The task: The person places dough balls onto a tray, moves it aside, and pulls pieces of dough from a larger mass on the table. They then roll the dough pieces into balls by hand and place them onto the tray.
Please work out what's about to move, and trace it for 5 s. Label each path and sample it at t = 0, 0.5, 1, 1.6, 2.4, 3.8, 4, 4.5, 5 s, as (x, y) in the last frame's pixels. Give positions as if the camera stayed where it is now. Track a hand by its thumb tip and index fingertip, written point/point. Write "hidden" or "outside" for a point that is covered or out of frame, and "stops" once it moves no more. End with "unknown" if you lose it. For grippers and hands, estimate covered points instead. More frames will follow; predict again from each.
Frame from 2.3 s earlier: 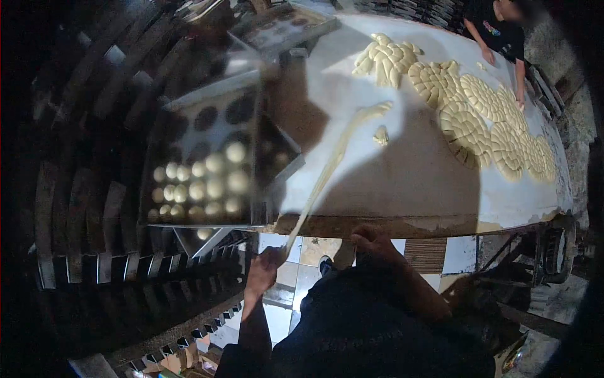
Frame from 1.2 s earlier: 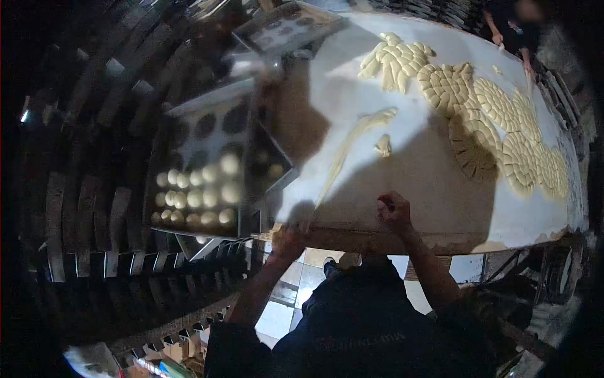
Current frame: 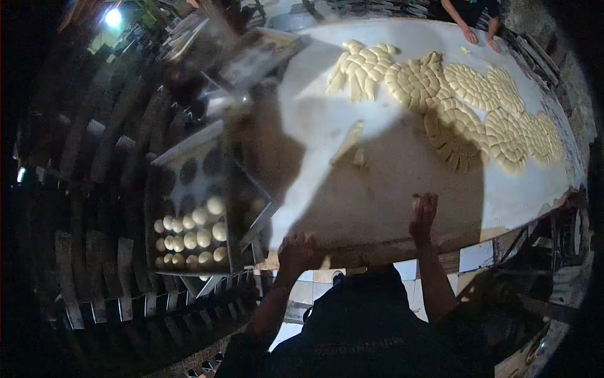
dough ball: (417, 202) hidden hidden hidden hidden hidden hidden (210, 187) hidden
left hand: (309, 240)/(306, 232) (328, 224)/(323, 217) (339, 226)/(339, 219) (320, 182)/(324, 184) (335, 235)/(336, 219) (340, 206)/(338, 198) (326, 251)/(326, 236) (199, 197)/(196, 181) (245, 107)/(246, 79)
right hand: (416, 200)/(417, 195) (416, 223)/(419, 220) (407, 221)/(408, 214) (405, 168)/(408, 161) (339, 221)/(341, 218) (391, 188)/(393, 183) (410, 198)/(413, 197) (198, 194)/(195, 183) (353, 139)/(354, 130)

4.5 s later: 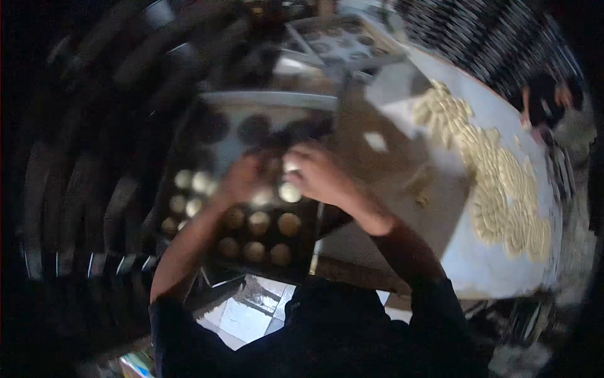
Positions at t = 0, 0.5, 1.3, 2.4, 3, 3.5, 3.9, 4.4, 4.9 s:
long dough strip: (417, 180) (406, 183) (437, 247) (449, 240) hidden hidden hidden hidden hidden
dough ball: hidden hidden (435, 111) (379, 245) hidden hidden hidden hidden hidden
left hand: (273, 172)/(275, 150) (429, 128)/(442, 102) (439, 101)/(440, 106) (385, 239)/(382, 237) (415, 252)/(416, 242) (408, 241)/(407, 233) (402, 216)/(403, 210) (402, 254)/(405, 242) (440, 255)/(439, 250)
right hand: (293, 176)/(294, 159) (413, 172)/(416, 164) (452, 238)/(453, 236) (447, 241)/(448, 238) (426, 255)/(432, 247) (440, 247)/(444, 240) (447, 225)/(450, 222) (413, 245)/(404, 246) (456, 248)/(458, 252)

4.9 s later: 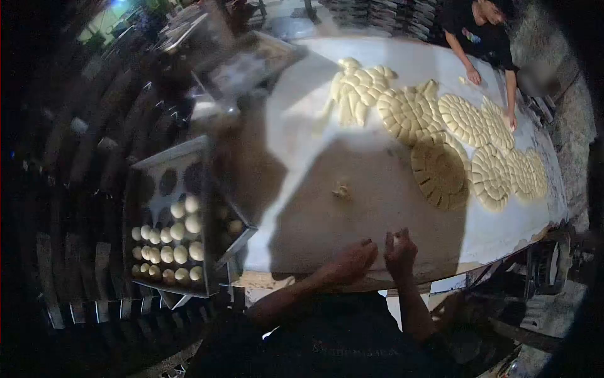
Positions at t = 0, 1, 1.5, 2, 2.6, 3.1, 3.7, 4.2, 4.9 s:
dough ball: hidden hidden hidden (133, 235) hidden hidden hidden (153, 219) (153, 219)
dough piece: hidden hidden hidden hidden (336, 78) (336, 77) (295, 91) (279, 70) (199, 273)
left hand: (365, 246)/(366, 240) (305, 236)/(302, 235) (292, 289)/(297, 275) (155, 224)/(154, 209) (322, 96)/(321, 87) (339, 75)/(337, 73) (293, 91)/(289, 90) (298, 78)/(286, 62) (183, 249)/(193, 234)
right hand: (389, 232)/(396, 235) (395, 224)/(399, 217) (406, 229)/(405, 222) (154, 223)/(149, 214) (366, 202)/(370, 202) (398, 224)/(399, 226) (399, 196)/(402, 199) (333, 118)/(331, 110) (387, 221)/(391, 214)

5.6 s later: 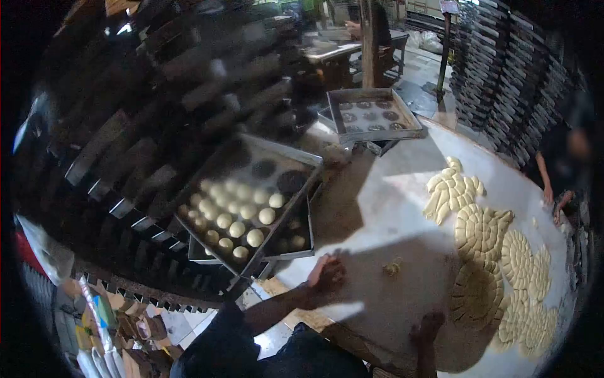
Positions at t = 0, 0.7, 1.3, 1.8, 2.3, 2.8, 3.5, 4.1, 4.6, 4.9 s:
left hand: (342, 281)/(339, 277) (362, 295)/(364, 289) (343, 290)/(348, 282) (343, 293)/(351, 280) (344, 290)/(340, 288) (355, 291)/(355, 283) (284, 300)/(300, 295) (227, 161)/(235, 139) (432, 230)/(432, 225) (439, 214)/(438, 217)
right hand: (414, 319)/(424, 312) (395, 312)/(404, 304) (407, 302)/(410, 302) (349, 291)/(352, 291) (394, 284)/(399, 282) (396, 308)/(404, 303) (432, 313)/(434, 304) (246, 171)/(247, 167) (454, 206)/(452, 206) (456, 193)/(454, 196)

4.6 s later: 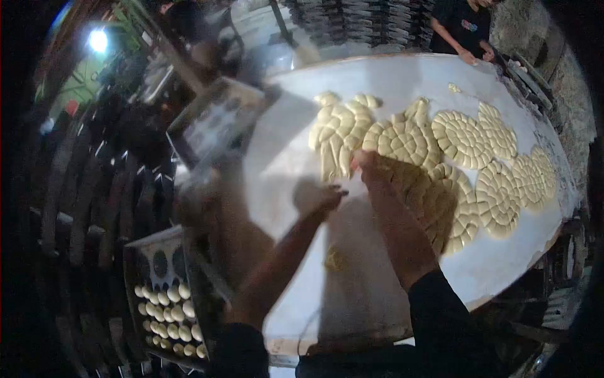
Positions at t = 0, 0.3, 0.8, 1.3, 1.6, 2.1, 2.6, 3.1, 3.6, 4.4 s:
small dough scrap: (335, 260) (335, 260) (335, 260) (335, 260) (335, 260) (335, 260) (335, 260) (335, 260) (335, 260) (382, 271)
dough piece: (342, 165) (338, 166) (349, 159) (351, 174) (361, 235) (250, 360) hidden hidden hidden hidden
left hand: (344, 192)/(342, 185) (344, 160)/(346, 164) (333, 152)/(346, 153) (349, 180)/(342, 186) (361, 243)/(351, 244) (265, 349)/(255, 340) (297, 316)/(292, 311) (311, 305)/(312, 300) (328, 278)/(321, 270) (316, 360)/(316, 355)
right hand: (353, 146)/(351, 146) (345, 132)/(346, 135) (360, 136)/(358, 136) (353, 175)/(360, 180) (371, 238)/(375, 241) (400, 340)/(411, 330) (406, 294)/(408, 287) (393, 293)/(395, 282) (393, 263)/(396, 256) (360, 283)/(370, 277)

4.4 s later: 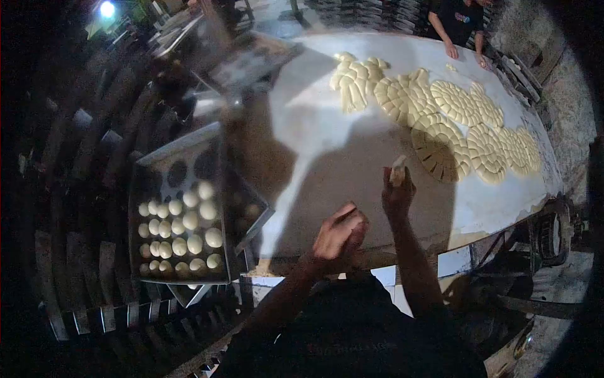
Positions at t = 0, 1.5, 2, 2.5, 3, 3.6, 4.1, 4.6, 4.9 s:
small dough scrap: (398, 172) (381, 157) stops
dough piece: hidden hidden (232, 208) (209, 169) stops
dough piece: hidden hidden hidden (306, 78) (348, 104) (351, 101) (350, 171) (419, 197) (430, 198)
left hand: (361, 223)/(358, 222) (326, 196)/(326, 189) (233, 215)/(230, 193) (211, 152)/(192, 111) (345, 96)/(338, 94) (347, 88)/(348, 93) (353, 168)/(346, 170) (364, 115)/(358, 105) (353, 97)/(344, 97)
right hand: (384, 173)/(391, 170) (397, 179)/(403, 174) (375, 175)/(375, 171) (236, 138)/(238, 131) (416, 193)/(418, 192) (430, 188)/(433, 188) (401, 190)/(394, 190) (417, 199)/(420, 192) (425, 204)/(427, 196)

